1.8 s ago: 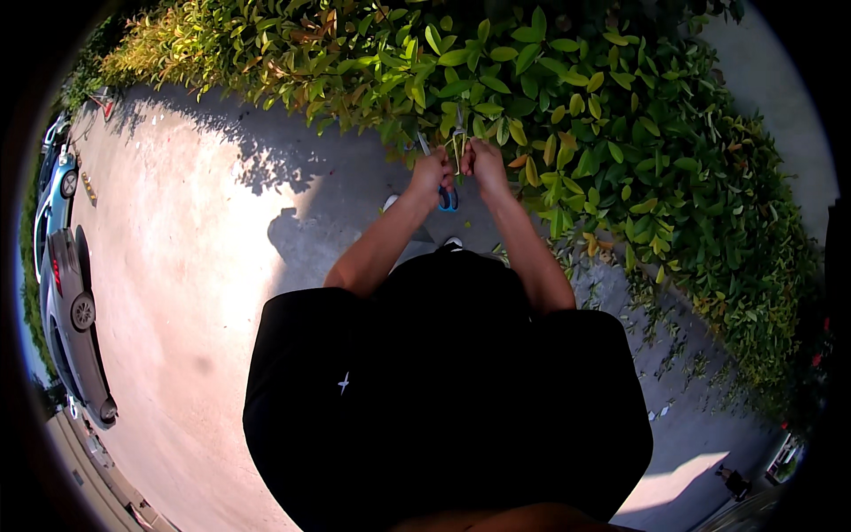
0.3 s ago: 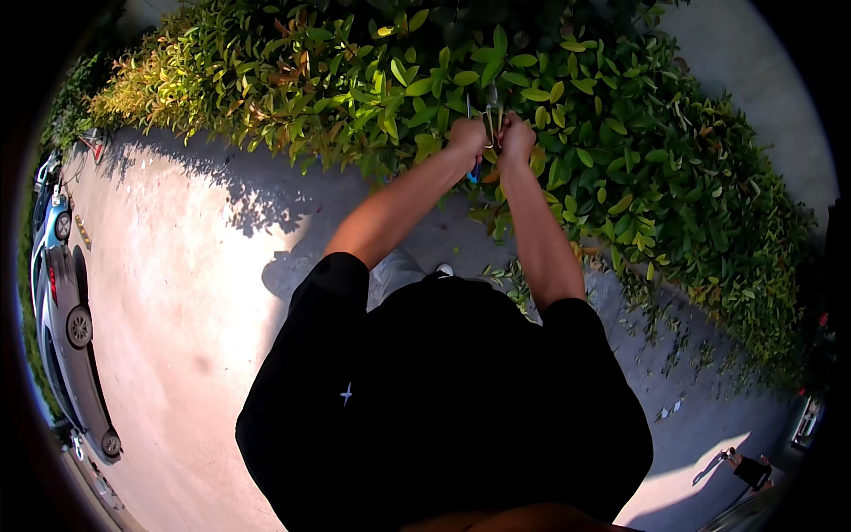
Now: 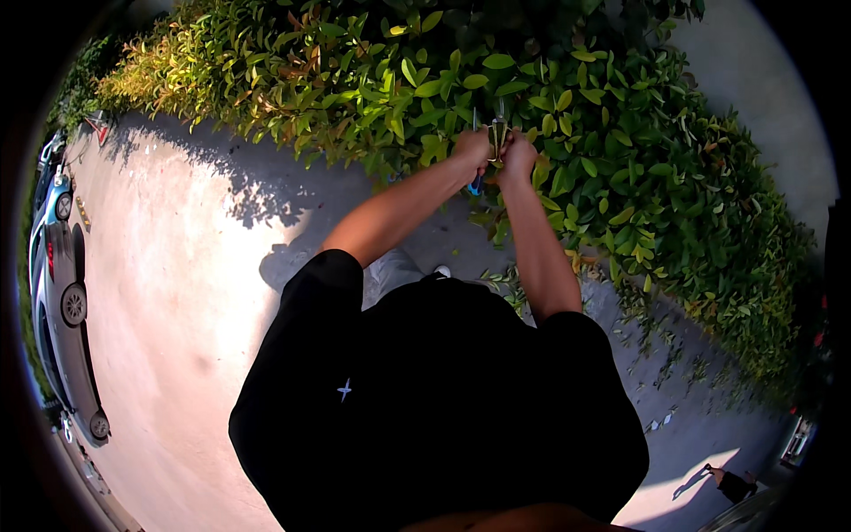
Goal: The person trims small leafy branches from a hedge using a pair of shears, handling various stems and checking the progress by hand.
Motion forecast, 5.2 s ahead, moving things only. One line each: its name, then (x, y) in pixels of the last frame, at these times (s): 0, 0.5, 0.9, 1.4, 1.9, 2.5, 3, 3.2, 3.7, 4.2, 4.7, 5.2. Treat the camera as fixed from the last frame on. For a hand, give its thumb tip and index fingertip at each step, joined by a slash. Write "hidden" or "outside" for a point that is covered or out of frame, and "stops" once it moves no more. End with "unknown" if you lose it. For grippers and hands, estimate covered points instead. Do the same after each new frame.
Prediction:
gold-handled pruning shears: (499, 129) (465, 165) (460, 139) (448, 153) (411, 165) (403, 124) (376, 130) (355, 130) (351, 96) (374, 114) (375, 75) (382, 80)
blue-handled scissors: (475, 162) (415, 199) (440, 168) (438, 198) (366, 194) (386, 161) (361, 175) (327, 170) (346, 138) (356, 153) (344, 110) (365, 115)
left hand: (487, 127)/(491, 147) (441, 164)/(428, 183) (448, 128)/(448, 145) (436, 157)/(442, 175) (390, 163)/(377, 180) (394, 125)/(390, 141) (366, 139)/(366, 152) (337, 134)/(332, 154) (342, 103)/(342, 114) (359, 116)/(357, 132) (362, 74)/(352, 87) (370, 80)/(369, 92)
right hand: (518, 129)/(511, 139) (492, 157)/(491, 174) (477, 119)/(470, 135) (467, 145)/(459, 162) (433, 154)/(434, 170) (419, 116)/(412, 128) (392, 125)/(386, 140) (370, 117)/(369, 133) (363, 82)/(361, 96) (391, 106)/(384, 119) (395, 67)/(392, 76) (399, 69)/(392, 82)

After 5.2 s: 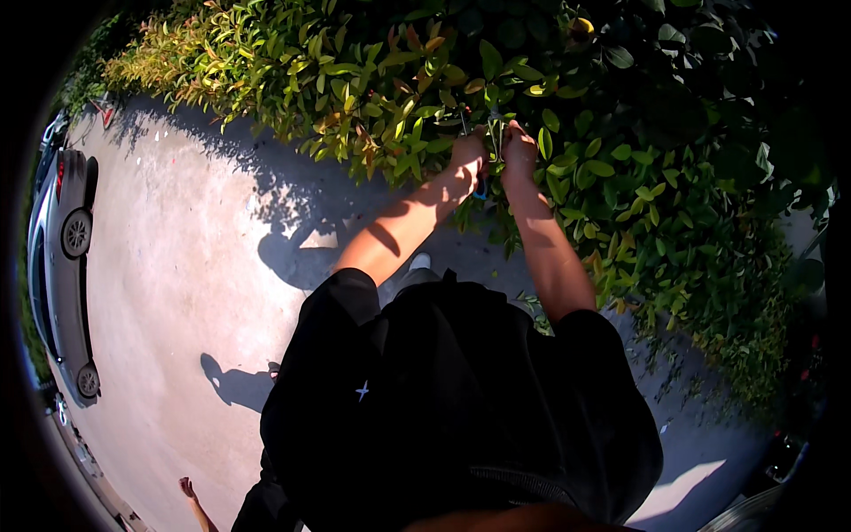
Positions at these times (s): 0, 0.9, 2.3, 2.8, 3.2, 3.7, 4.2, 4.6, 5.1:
gold-handled pruning shears: (495, 130) (536, 188) (573, 184) (574, 184) (573, 181) (573, 194) (573, 180) (573, 178) (536, 215)
blue-handled scissors: (475, 168) (486, 204) (530, 193) (529, 194) (526, 195) (521, 203) (531, 189) (541, 206) (479, 226)
left hand: (482, 127)/(483, 144) (518, 179)/(505, 192) (557, 172)/(545, 183) (557, 173)/(546, 184) (553, 172)/(543, 184) (556, 183)/(539, 195) (557, 169)/(545, 175) (559, 181)/(551, 190) (511, 206)/(495, 216)
right hand: (512, 121)/(503, 134) (558, 192)/(550, 206) (602, 195)/(585, 192) (603, 197)/(582, 189) (600, 197)/(579, 192) (583, 200)/(575, 219) (592, 176)/(593, 193) (585, 182)/(573, 187) (559, 210)/(565, 235)

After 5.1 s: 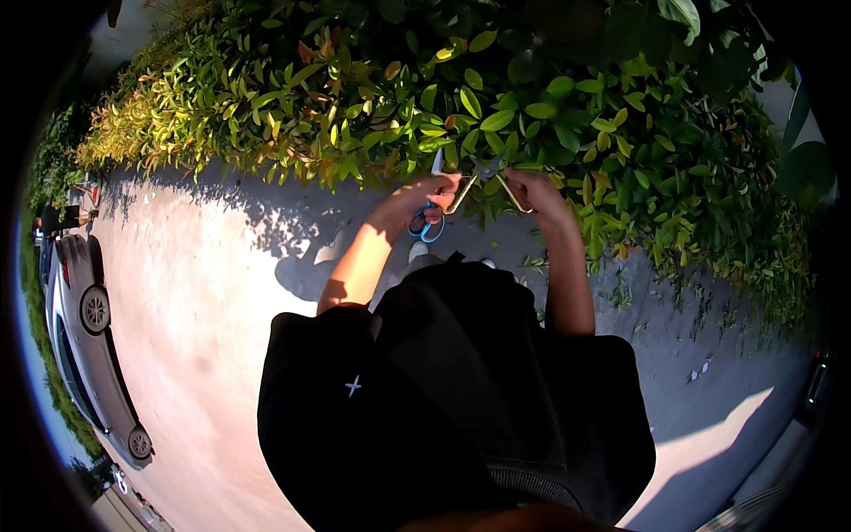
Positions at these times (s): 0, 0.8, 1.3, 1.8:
gold-handled pruning shears: (485, 180) (492, 160) (417, 155) (415, 163)
blue-handled scissors: (429, 206) (461, 196) (399, 196) (406, 210)
left hand: (457, 177)/(443, 191) (475, 157)/(468, 178) (399, 165)/(398, 171) (399, 177)/(402, 188)
right hand: (510, 167)/(523, 192) (509, 152)/(500, 165) (432, 136)/(439, 150) (431, 152)/(435, 171)

